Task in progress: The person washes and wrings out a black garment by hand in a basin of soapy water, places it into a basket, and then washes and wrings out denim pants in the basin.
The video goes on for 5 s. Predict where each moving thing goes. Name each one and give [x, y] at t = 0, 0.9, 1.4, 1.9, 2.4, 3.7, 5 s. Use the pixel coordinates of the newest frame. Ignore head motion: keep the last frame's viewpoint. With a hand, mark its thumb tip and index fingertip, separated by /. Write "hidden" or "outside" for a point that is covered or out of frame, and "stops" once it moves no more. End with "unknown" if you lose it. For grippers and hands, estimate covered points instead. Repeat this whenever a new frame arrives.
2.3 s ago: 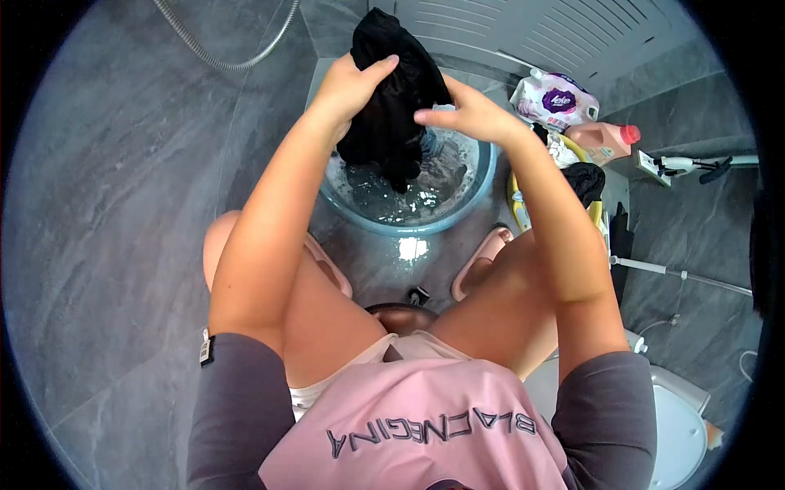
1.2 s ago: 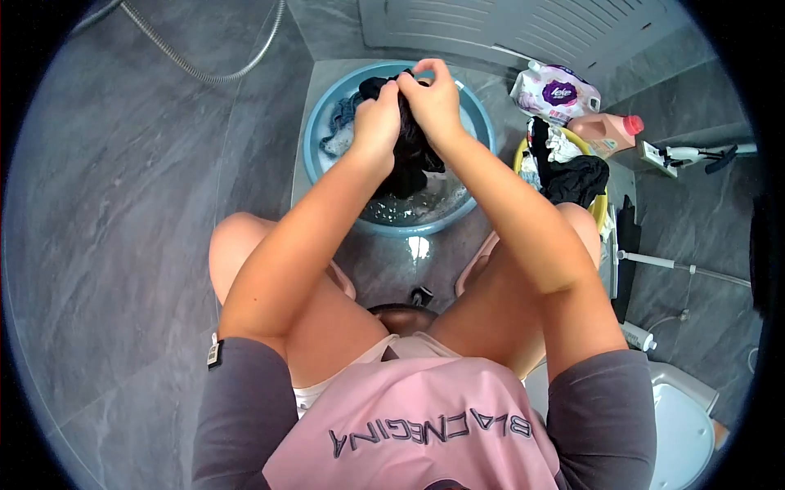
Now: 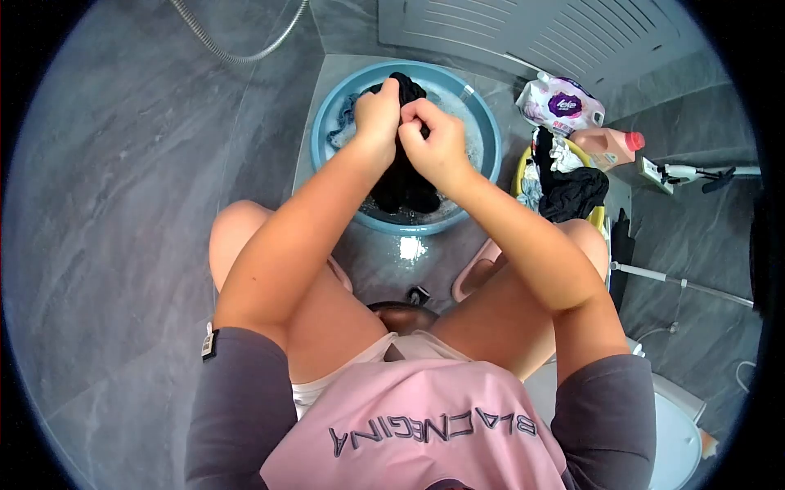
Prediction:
black garment: [402, 165] [415, 153] [408, 155] [380, 110] [373, 112] [421, 140] [420, 153]
left hand: [392, 83]/[401, 100] [419, 91]/[428, 104] [410, 83]/[423, 95] [343, 51]/[375, 53] [350, 44]/[368, 53] [418, 68]/[423, 80] [421, 102]/[435, 110]
right hand: [409, 121]/[406, 118] [435, 96]/[432, 93] [432, 89]/[428, 85] [403, 77]/[422, 50] [425, 98]/[413, 70] [433, 60]/[433, 69] [457, 65]/[453, 74]

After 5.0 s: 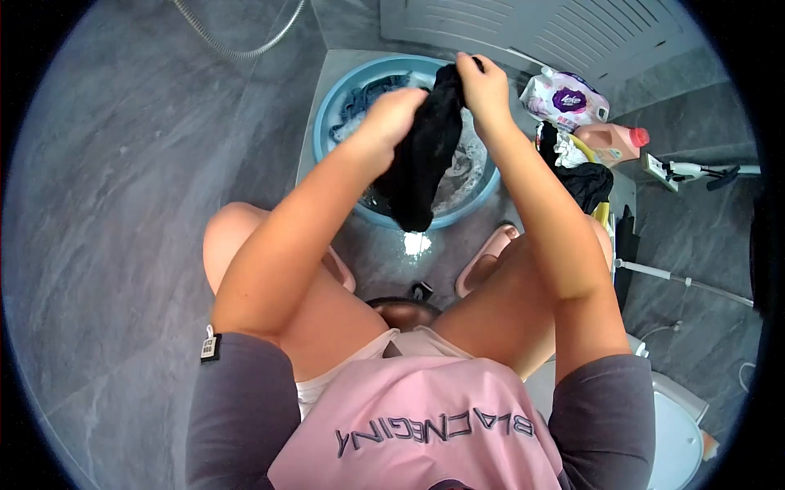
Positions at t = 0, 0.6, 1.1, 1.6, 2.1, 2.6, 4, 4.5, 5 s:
black garment: [423, 147] [394, 91] [421, 114] [410, 152] [405, 136] [397, 131] [442, 142] [416, 141] [411, 162]
left hand: [423, 94]/[438, 102] [358, 64]/[361, 50] [385, 86]/[364, 77] [418, 100]/[418, 97] [388, 135]/[387, 125] [383, 130]/[379, 131] [366, 116]/[392, 108] [370, 151]/[384, 129] [387, 160]/[392, 147]
right hand: [460, 56]/[457, 66] [456, 67]/[448, 53] [489, 51]/[479, 35] [474, 63]/[460, 60] [416, 135]/[411, 120] [397, 135]/[403, 124] [502, 122]/[484, 117] [456, 149]/[437, 120] [429, 163]/[428, 146]

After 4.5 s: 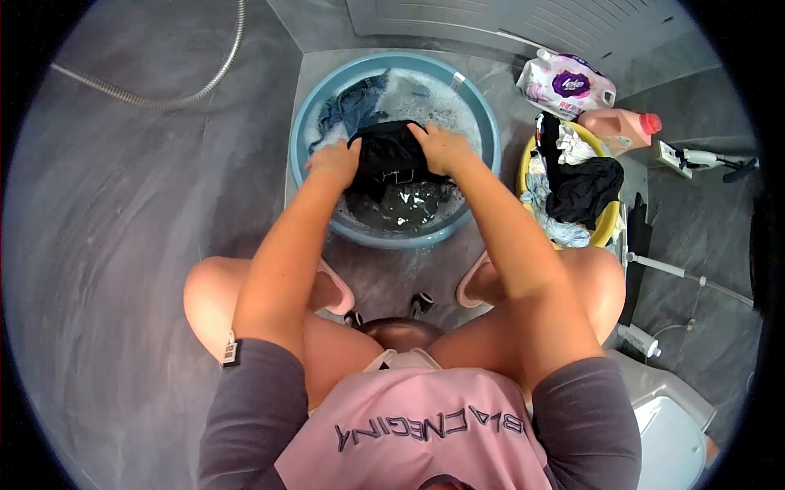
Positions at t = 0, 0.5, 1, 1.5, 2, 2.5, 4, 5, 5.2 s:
black garment: [390, 154] [395, 167] [395, 161] [390, 109] [388, 123] [393, 150] [404, 187] [427, 125] [378, 130]
left hand: [345, 168]/[358, 141] [370, 166]/[375, 151] [361, 163]/[370, 152] [362, 81]/[373, 75] [378, 93]/[386, 48] [363, 160]/[367, 145] [389, 78]/[385, 29] [351, 103]/[358, 74] [356, 80]/[357, 55]
right hand: [436, 156]/[413, 126] [415, 165]/[414, 146] [427, 153]/[417, 136] [411, 66]/[391, 39] [397, 75]/[399, 31] [425, 152]/[415, 128] [422, 84]/[415, 67] [511, 149]/[505, 124] [443, 170]/[449, 72]

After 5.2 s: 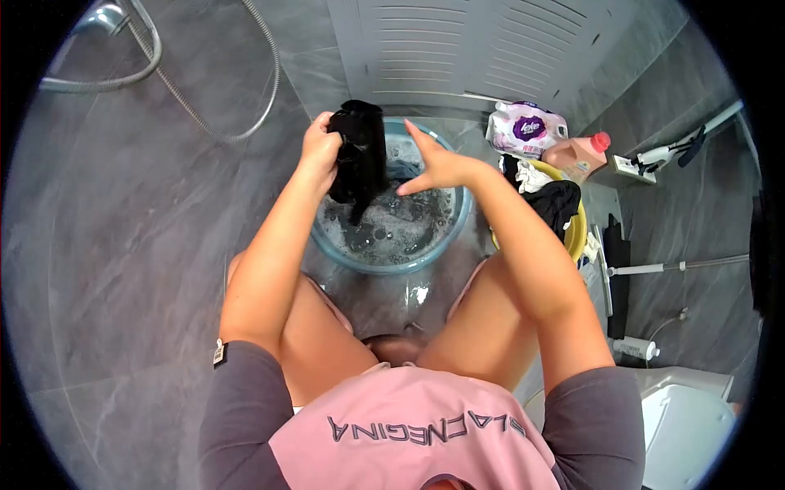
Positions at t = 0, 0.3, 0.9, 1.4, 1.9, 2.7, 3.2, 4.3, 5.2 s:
black garment: [359, 154] [380, 149] [372, 204] [383, 207] [380, 215] [395, 149] [384, 143] [366, 131] [323, 108]
left hand: [349, 133]/[349, 118] [375, 136]/[377, 118] [378, 157]/[394, 131] [389, 147]/[378, 142] [385, 142]/[372, 143] [405, 171]/[392, 154] [396, 178]/[386, 172] [385, 147]/[376, 140] [354, 108]/[350, 107]
right hand: [404, 189]/[405, 127] [354, 176]/[357, 141] [358, 185]/[354, 166] [348, 179]/[351, 158] [353, 172]/[364, 159] [377, 119]/[380, 121] [363, 146]/[365, 136] [352, 195]/[349, 181] [391, 143]/[346, 158]

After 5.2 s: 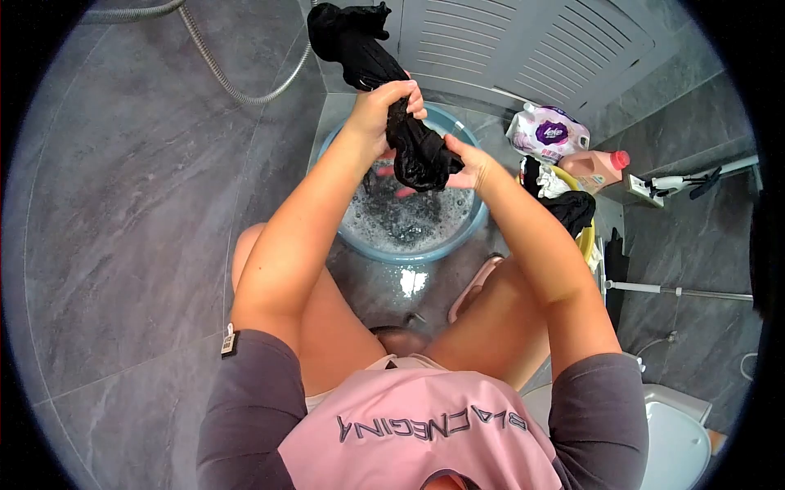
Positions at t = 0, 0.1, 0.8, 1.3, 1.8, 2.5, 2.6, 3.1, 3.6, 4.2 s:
black garment: [378, 80] [386, 81] [393, 84] [388, 89] [377, 89] [359, 121] [372, 138] [404, 215] [398, 225] [361, 165]
left hand: [415, 86]/[410, 85] [417, 89]/[414, 87] [424, 102]/[419, 93] [412, 107]/[404, 112] [397, 109]/[384, 111] [362, 88]/[372, 90] [375, 101]/[390, 105] [435, 208]/[430, 215] [433, 231]/[426, 224] [410, 169]/[412, 155]
right hand: [451, 133]/[392, 139] [440, 138]/[375, 149] [409, 149]/[380, 153] [382, 166]/[393, 167] [385, 155]/[397, 148] [398, 165]/[403, 126] [426, 150]/[420, 113] [448, 174]/[426, 153] [453, 186]/[439, 174] [446, 174]/[448, 163]

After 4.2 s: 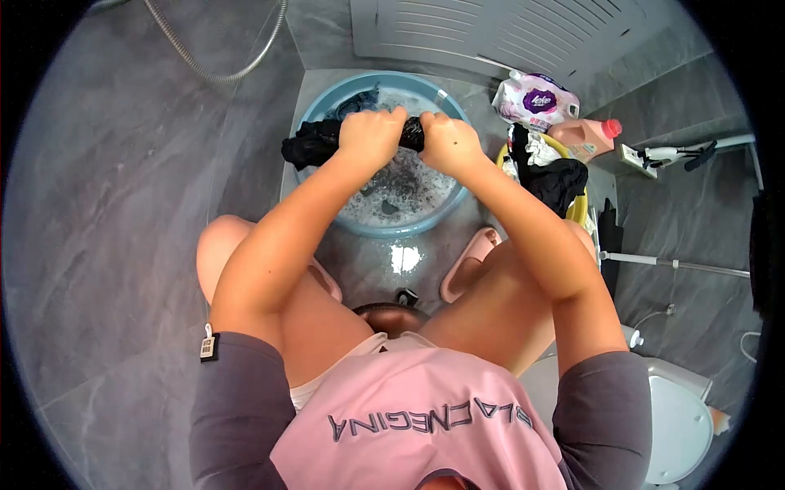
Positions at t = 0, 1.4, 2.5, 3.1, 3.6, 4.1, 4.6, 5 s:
black garment: [337, 137] [341, 116] [380, 70] [389, 67] [417, 94] [412, 81] [420, 75] [418, 82]
left hand: [390, 139]/[390, 124] [385, 136]/[381, 136] [369, 74]/[363, 57] [412, 72]/[405, 72] [406, 105]/[392, 85] [426, 97]/[394, 53] [422, 139]/[429, 125] [430, 162]/[432, 160]
right hand: [428, 142]/[430, 130] [381, 190]/[381, 176] [461, 68]/[416, 73] [363, 134]/[358, 115] [352, 133]/[350, 119] [362, 115]/[361, 99] [392, 83]/[389, 76] [388, 102]/[396, 97]

